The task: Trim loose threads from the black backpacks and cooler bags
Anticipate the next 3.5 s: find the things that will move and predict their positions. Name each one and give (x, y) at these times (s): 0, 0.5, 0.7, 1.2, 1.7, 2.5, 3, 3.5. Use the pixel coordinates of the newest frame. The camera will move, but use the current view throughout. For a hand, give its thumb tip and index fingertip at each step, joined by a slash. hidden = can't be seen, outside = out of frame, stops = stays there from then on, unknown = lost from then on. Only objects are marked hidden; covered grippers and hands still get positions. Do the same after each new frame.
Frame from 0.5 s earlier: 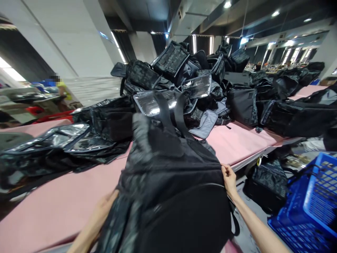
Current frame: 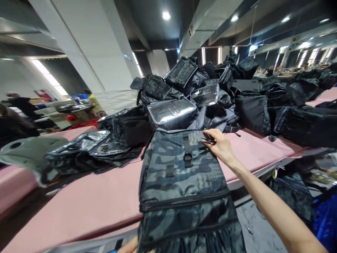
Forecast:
camouflage and black backpack: (185, 193) (183, 200) (183, 197) (180, 190) (177, 193) (176, 192) (176, 188) (177, 179)
small black thread snips: (209, 140) (208, 159) (205, 162) (192, 163) (188, 168) (187, 164) (184, 165) (196, 148)
right hand: (205, 138)/(204, 131) (205, 164)/(205, 159) (204, 165)/(203, 159) (199, 165)/(196, 161) (193, 169)/(191, 168) (192, 164)/(189, 162) (192, 162)/(189, 163) (197, 148)/(196, 148)

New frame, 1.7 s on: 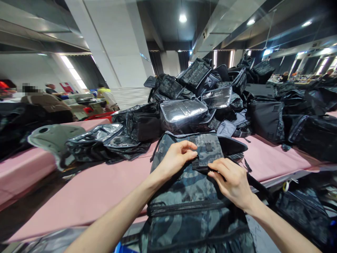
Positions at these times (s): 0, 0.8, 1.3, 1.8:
camouflage and black backpack: (195, 193) (193, 192) (193, 189) (193, 179)
small black thread snips: (205, 169) (204, 165) (200, 166) (212, 150)
left hand: (198, 154)/(196, 151) (196, 153)/(194, 149) (195, 157)/(194, 154) (191, 182)/(197, 181)
right hand: (211, 172)/(209, 170) (209, 166)/(206, 164) (209, 164)/(206, 164) (214, 151)/(213, 150)

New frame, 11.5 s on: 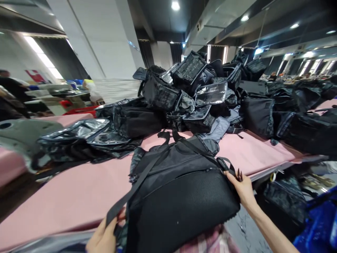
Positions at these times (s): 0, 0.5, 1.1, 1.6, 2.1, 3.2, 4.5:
black cooler backpack with foil lining: (179, 193) (200, 171) (182, 189) (188, 190) (188, 181) stops
small black thread snips: (239, 175) (335, 123) hidden hidden (263, 187) (252, 182) (260, 180)
right hand: (228, 174)/(225, 172) (300, 118)/(293, 115) (245, 170)/(233, 170) (241, 163)/(232, 162) (260, 190)/(258, 181) (258, 186)/(253, 183) (263, 182)/(261, 178)

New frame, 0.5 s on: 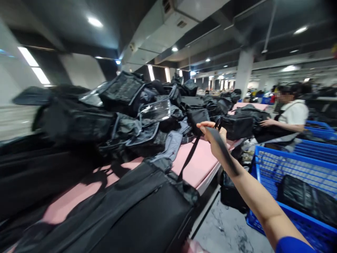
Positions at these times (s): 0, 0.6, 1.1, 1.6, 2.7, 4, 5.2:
black cooler backpack with foil lining: (126, 214) outside (111, 252) (114, 236) (117, 231) (119, 231) (118, 237)
small black thread snips: (218, 125) hidden hidden (200, 187) (192, 188) (198, 182) (198, 183)
right hand: (202, 126)/(201, 124) (181, 182)/(168, 189) (180, 175)/(173, 178) (198, 192)/(196, 184) (197, 188)/(193, 188) (201, 182)/(199, 179) (203, 182)/(200, 181)

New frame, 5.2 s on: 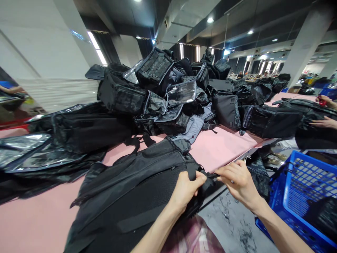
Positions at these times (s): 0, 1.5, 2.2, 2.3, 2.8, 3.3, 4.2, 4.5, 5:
black cooler backpack with foil lining: (137, 197) (137, 200) (135, 199) (135, 201) (134, 202) (137, 205) stops
small black thread snips: (214, 175) (209, 174) (207, 173) (207, 175) (207, 176) (210, 188) (216, 182) (218, 184) (216, 187)
left hand: (207, 177)/(206, 184) (200, 175)/(199, 182) (203, 178)/(202, 186) (203, 180)/(202, 188) (202, 182)/(203, 188) (205, 192)/(206, 198) (202, 183)/(202, 183) stops
right hand: (221, 175)/(217, 174) (214, 176)/(212, 174) (213, 173)/(211, 172) (213, 174)/(212, 173) (214, 175)/(212, 175) (207, 185)/(204, 189) (212, 185)/(211, 179) (215, 184)/(213, 182) (213, 186)/(210, 182)

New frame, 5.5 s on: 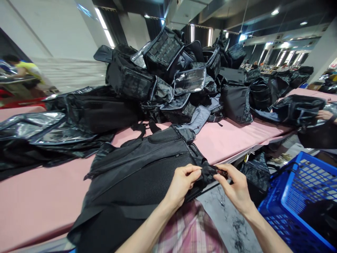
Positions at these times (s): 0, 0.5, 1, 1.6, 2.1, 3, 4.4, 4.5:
black cooler backpack with foil lining: (143, 185) (142, 185) (144, 186) (144, 186) (144, 188) (143, 188) (144, 190) (144, 195)
small black thread snips: (221, 172) (217, 173) (218, 174) (218, 174) (220, 177) (224, 176) (185, 159) (185, 161)
left hand: (204, 171)/(205, 173) (203, 170)/(202, 172) (206, 172)/(205, 174) (205, 170)/(205, 170) (209, 172)/(208, 173) (206, 174)/(209, 172) (160, 174)/(154, 174) (148, 184)/(143, 187)
right hand: (216, 174)/(215, 170) (215, 176)/(213, 171) (217, 174)/(215, 171) (216, 176)/(215, 171) (218, 176)/(215, 172) (220, 176)/(217, 175) (183, 159)/(183, 157) (183, 162)/(183, 160)

